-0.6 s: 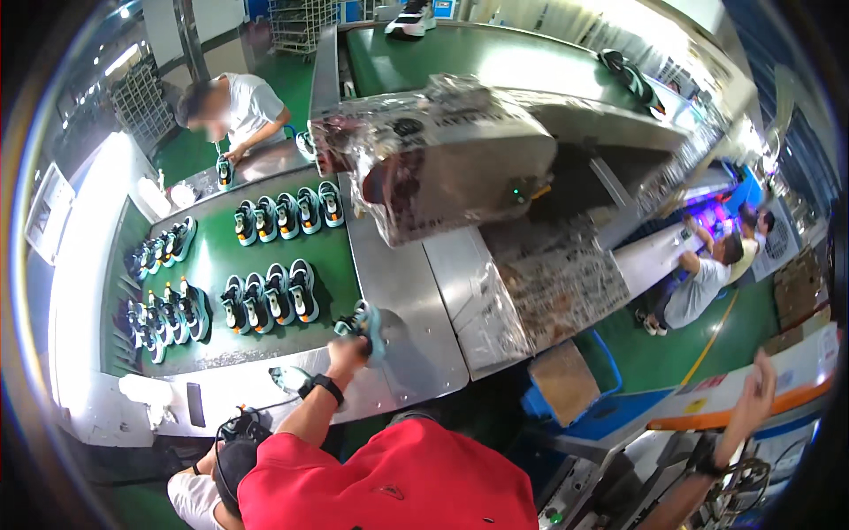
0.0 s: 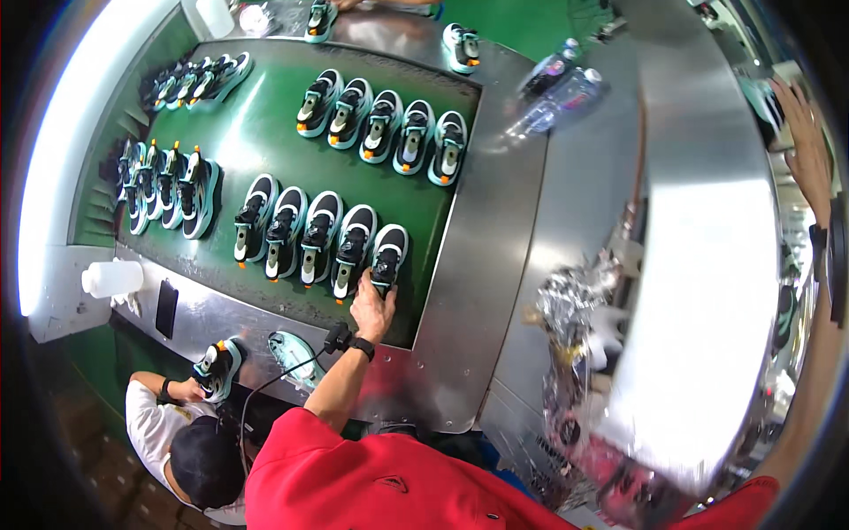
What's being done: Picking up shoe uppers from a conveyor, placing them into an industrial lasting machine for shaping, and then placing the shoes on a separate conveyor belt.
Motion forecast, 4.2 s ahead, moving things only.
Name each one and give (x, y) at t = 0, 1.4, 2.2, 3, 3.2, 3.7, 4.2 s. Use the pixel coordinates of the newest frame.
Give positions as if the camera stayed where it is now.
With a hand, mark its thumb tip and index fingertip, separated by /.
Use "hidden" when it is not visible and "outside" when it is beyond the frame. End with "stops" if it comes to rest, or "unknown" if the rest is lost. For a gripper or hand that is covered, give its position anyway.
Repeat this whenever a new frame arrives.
black and turquoise sneaker: (765, 110) outside outside outside outside outside outside
left hand: (393, 289)/(370, 268) outside outside outside outside outside outside
right hand: (802, 148)/(778, 89) outside outside outside outside (456, 518)/(464, 519) outside

